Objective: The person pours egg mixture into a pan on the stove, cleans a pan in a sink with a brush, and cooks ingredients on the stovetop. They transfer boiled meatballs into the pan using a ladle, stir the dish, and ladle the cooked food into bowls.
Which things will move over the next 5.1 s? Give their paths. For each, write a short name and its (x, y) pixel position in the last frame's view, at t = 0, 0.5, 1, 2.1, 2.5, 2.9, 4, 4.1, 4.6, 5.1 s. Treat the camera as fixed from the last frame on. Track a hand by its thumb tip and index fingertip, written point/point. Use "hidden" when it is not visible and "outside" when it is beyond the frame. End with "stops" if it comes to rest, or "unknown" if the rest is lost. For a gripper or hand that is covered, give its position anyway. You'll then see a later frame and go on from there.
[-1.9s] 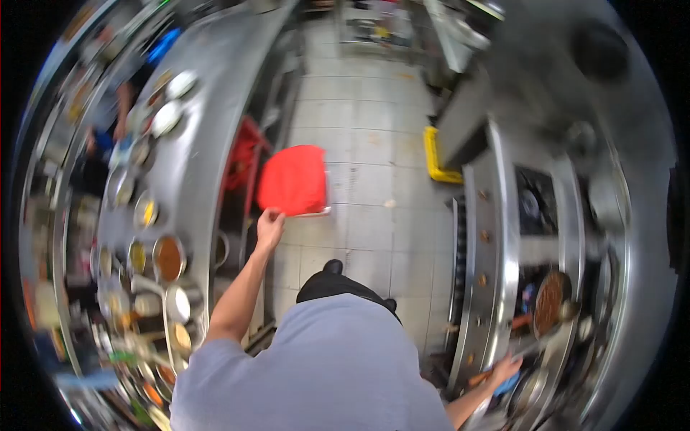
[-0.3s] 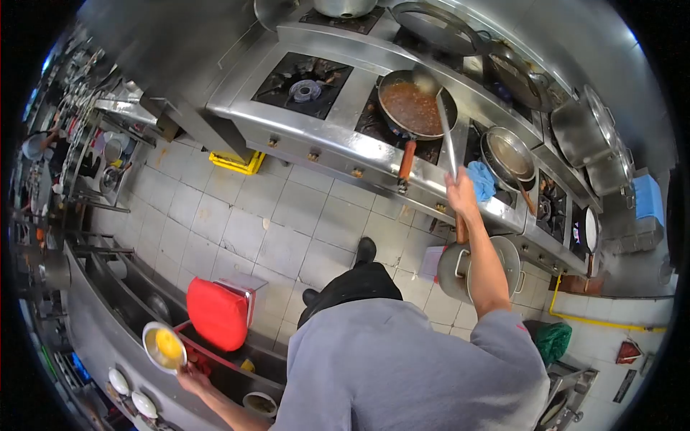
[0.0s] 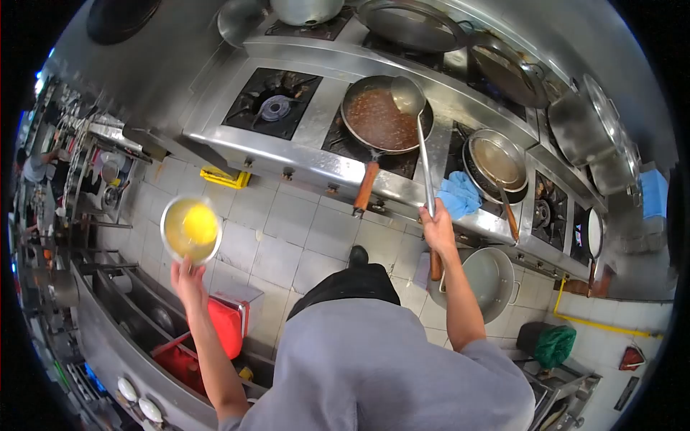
small steel egg bowl: (191, 228) (366, 80) (390, 50) (391, 53) (391, 36) (364, 42) (392, 28) (382, 26) (365, 49) (397, 37)
long steel ladle with wooden handle: (425, 167) (436, 164) (440, 152) (433, 143) (444, 142) (436, 135) (457, 139) (455, 137) (436, 130) (450, 135)
left hand: (186, 256)/(184, 253) (339, 91)/(335, 98) (372, 54)/(367, 59) (371, 60)/(364, 64) (373, 42)/(367, 47) (342, 52)/(335, 58) (375, 35)/(369, 40) (364, 33)/(358, 38) (339, 60)/(331, 67) (378, 44)/(368, 50)
right hand: (423, 206)/(429, 207) (430, 202)/(435, 202) (427, 190)/(432, 192) (419, 179)/(421, 181) (426, 180)/(429, 182) (420, 172)/(421, 175) (433, 182)/(435, 184) (433, 178)/(435, 179) (418, 170)/(419, 173) (428, 177)/(427, 178)

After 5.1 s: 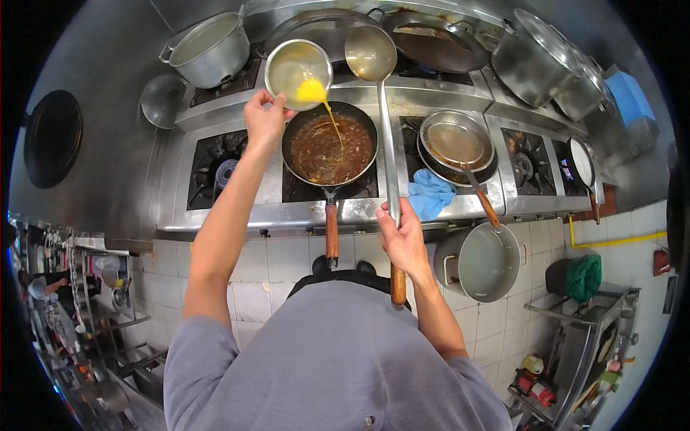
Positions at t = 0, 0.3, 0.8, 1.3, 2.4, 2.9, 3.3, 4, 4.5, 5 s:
small steel egg bowl: (299, 74) (284, 81) (329, 90) (308, 88) (297, 124) (269, 129) (257, 134) (300, 114) (580, 266) (601, 333)
long steel ladle with wooden handle: (389, 156) (399, 159) (392, 151) (395, 164) (357, 178) (350, 186) (351, 187) (362, 210) hidden hidden
left hand: (284, 91)/(277, 101) (269, 97)/(261, 109) (312, 105)/(304, 117) (290, 108)/(281, 115) (279, 155)/(274, 158) (264, 152)/(257, 164) (252, 153)/(248, 162) (299, 141)/(301, 135) (571, 272)/(568, 271) (602, 331)/(600, 331)
right hand: (381, 210)/(382, 210) (387, 211)/(389, 210) (382, 209)/(383, 209) (390, 214)/(393, 211) (374, 211)/(377, 202) (366, 217)/(372, 208) (361, 218)/(375, 208) (445, 336)/(455, 333) (449, 393)/(435, 389) (511, 392)/(494, 395)

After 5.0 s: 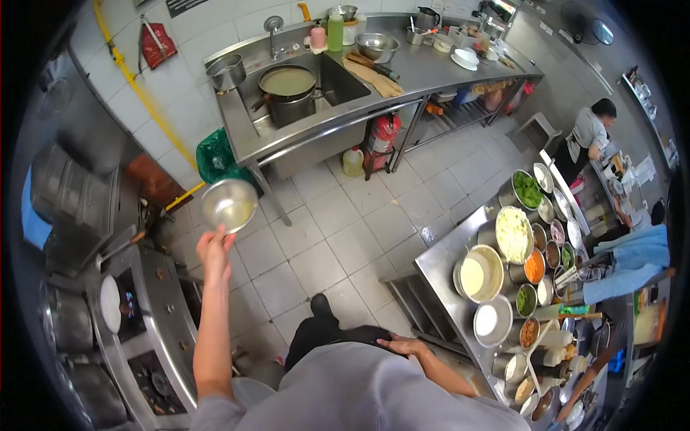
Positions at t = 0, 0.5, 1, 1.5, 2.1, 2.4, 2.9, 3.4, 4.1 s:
small steel egg bowl: (230, 206) (301, 103) (321, 115) (330, 120) stops
worn frying pan with dark red handle: (287, 82) (287, 82) (287, 82) (287, 82) (287, 78) (275, 65) (288, 79) stops
bamboo wok brush: (373, 66) (373, 66) (373, 66) (373, 66) (373, 66) (373, 66) (370, 65) (308, 81) (289, 77)
left hand: (220, 223)/(221, 233) (299, 103)/(296, 107) (318, 108)/(315, 111) (278, 86)/(272, 82) (294, 92)/(288, 94) (283, 89)/(277, 89) (306, 89)/(307, 95) (304, 94)/(305, 105) (295, 95)/(297, 105)
right hand: (377, 339)/(391, 332) (378, 237)/(390, 241) (378, 176)/(387, 190) (364, 154)/(375, 166) (369, 121)/(374, 133) (380, 118)/(384, 131) (387, 70)/(385, 61) (323, 70)/(314, 67) (306, 74)/(299, 75)

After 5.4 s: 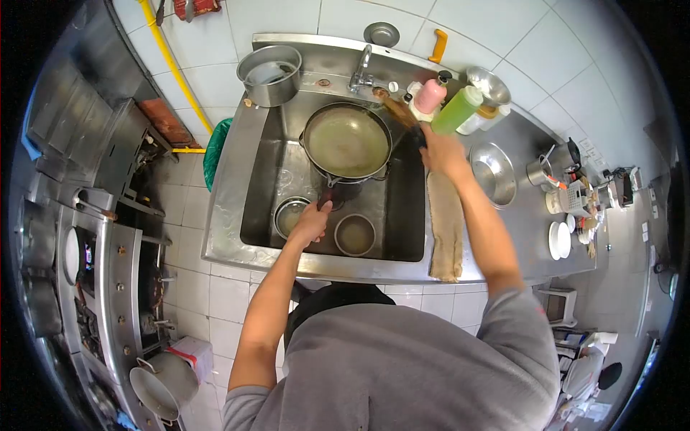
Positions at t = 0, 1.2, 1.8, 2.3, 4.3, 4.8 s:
bamboo wok brush: (406, 119) (447, 195) (447, 195) hidden hidden hidden
left hand: (331, 199)/(328, 210) (275, 320)/(272, 321) (281, 392)/(286, 387) outside outside unknown
right hand: (426, 151)/(423, 125) (405, 206)/(405, 185) (294, 342)/(281, 332) (270, 355)/(269, 336) outside unknown

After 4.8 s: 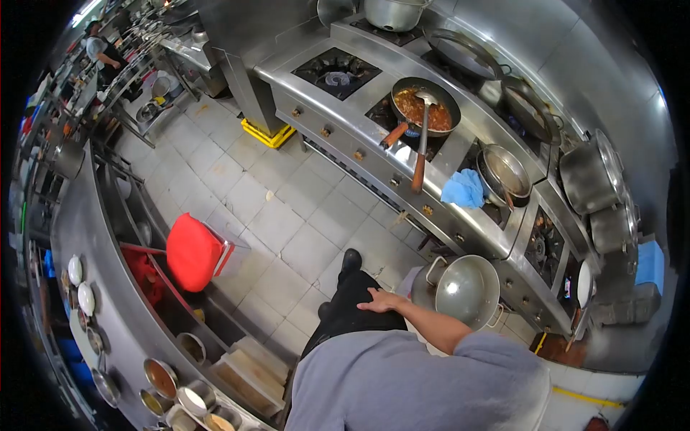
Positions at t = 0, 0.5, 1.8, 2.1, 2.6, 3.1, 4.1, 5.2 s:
long steel ladle with wooden handle: (424, 135) (424, 135) (426, 139) (424, 134) (436, 140) (444, 141) stops

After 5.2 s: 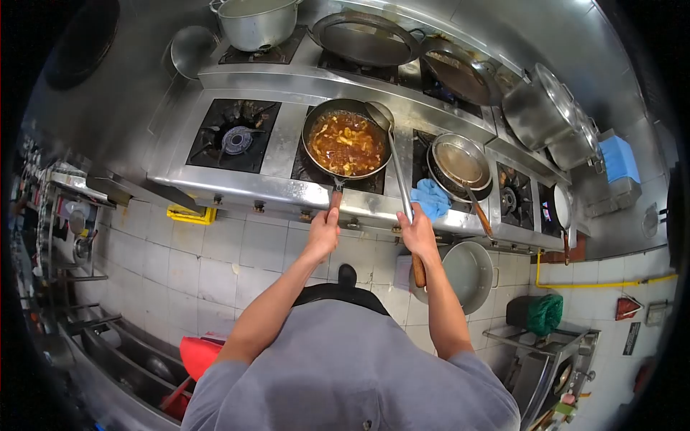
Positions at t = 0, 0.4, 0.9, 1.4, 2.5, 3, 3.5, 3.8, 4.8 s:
long steel ladle with wooden handle: (402, 186) (401, 182) (403, 189) (394, 163) (417, 191) (397, 208) (399, 162) (394, 156) (389, 191)
right hand: (401, 211)/(408, 206) (400, 205)/(408, 200) (409, 210)/(416, 205) (406, 181)/(412, 176) (419, 208)/(423, 207) (402, 231)/(404, 227) (404, 176)/(411, 173) (418, 173)/(418, 161) (391, 209)/(395, 208)

